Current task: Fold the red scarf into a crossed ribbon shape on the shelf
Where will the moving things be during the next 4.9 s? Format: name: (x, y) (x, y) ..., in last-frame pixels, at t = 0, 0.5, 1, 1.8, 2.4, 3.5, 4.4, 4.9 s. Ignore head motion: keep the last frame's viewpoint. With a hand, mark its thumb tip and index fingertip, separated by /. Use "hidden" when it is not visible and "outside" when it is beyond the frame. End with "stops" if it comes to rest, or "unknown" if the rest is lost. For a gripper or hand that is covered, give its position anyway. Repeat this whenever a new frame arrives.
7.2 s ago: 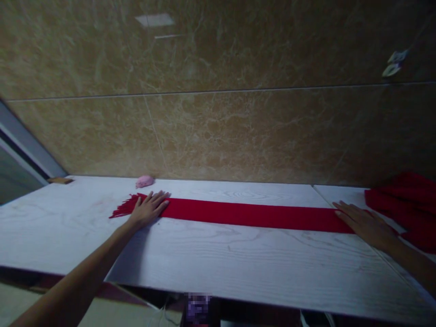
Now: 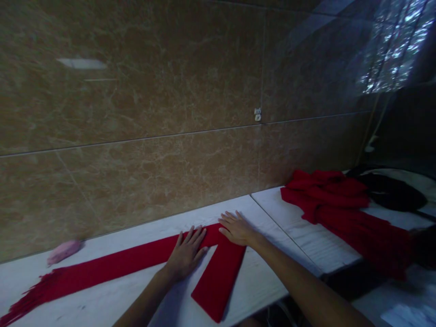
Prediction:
red fringed scarf: (157, 252) (164, 249) (169, 247) (175, 245) (181, 242) (178, 242) (185, 244) (184, 244)
left hand: (207, 243)/(208, 228) (226, 267)/(224, 245) (220, 264)/(220, 246) (230, 226)/(235, 224) (226, 256)/(222, 257) (207, 254)/(197, 247) (201, 281)/(195, 277) (202, 289)/(202, 269)
right hand: (221, 230)/(218, 221) (225, 225)/(220, 216) (232, 205)/(227, 200) (232, 205)/(229, 217) (227, 207)/(231, 221) (225, 208)/(220, 223) (221, 217)/(223, 226) (219, 222)/(222, 229)

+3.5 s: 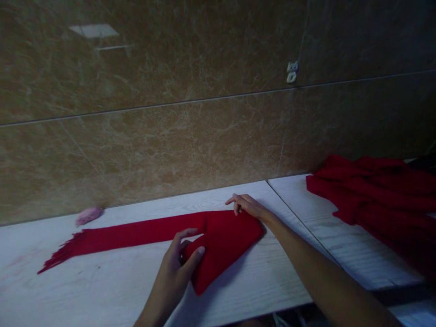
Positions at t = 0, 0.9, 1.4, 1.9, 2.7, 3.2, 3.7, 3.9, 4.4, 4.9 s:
red fringed scarf: (177, 226) (186, 227) (187, 227) (193, 226) (177, 225) (182, 223) (187, 222) stops
left hand: (205, 245)/(197, 233) (198, 272)/(194, 262) (200, 277)/(203, 255) (217, 277)/(218, 257) (229, 203)/(231, 210) (261, 200)/(251, 208) (262, 202)/(258, 208) (263, 202)/(260, 208) (266, 206)/(256, 206) (265, 205)/(260, 207)
right hand: (232, 194)/(226, 209) (227, 203)/(229, 213) (225, 208)/(228, 216) (233, 210)/(232, 213) (257, 181)/(252, 187) (266, 212)/(265, 209) (267, 213)/(273, 211) (270, 212)/(274, 212) (275, 215)/(277, 213) (282, 215)/(279, 207)

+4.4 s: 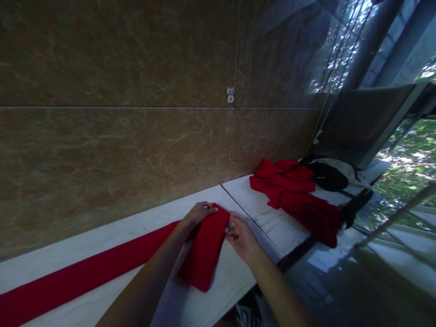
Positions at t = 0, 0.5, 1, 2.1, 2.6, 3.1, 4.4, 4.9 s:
red fringed scarf: (136, 252) (139, 250) (137, 251) (153, 244) (158, 240) (161, 237) (188, 226) (160, 237)
left hand: (221, 210)/(213, 211) (220, 208)/(216, 211) (207, 228)/(205, 214) outside unknown
right hand: (229, 216)/(230, 213) (234, 215)/(231, 208) (205, 214)/(204, 204) (206, 214)/(204, 207) (205, 214)/(205, 207) (204, 213)/(204, 205) (215, 216)/(210, 206) (209, 221)/(204, 212)

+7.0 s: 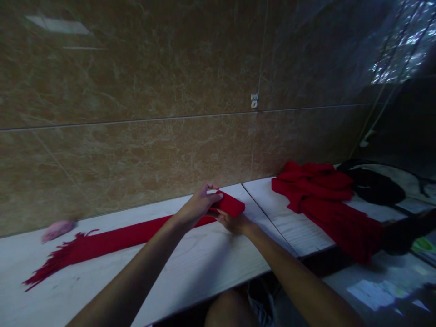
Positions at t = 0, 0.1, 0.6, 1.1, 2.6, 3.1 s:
red fringed scarf: (153, 229) (156, 228) (174, 221) (177, 220) (185, 217) (185, 217)
left hand: (223, 196)/(217, 190) (222, 202)/(214, 196) (200, 248)/(188, 245) (206, 250)/(195, 250) unknown
right hand: (214, 217)/(208, 204) (215, 219)/(208, 207) (219, 221)/(216, 205) (232, 237)/(222, 228) (220, 206)/(218, 201) (219, 205)/(218, 199)

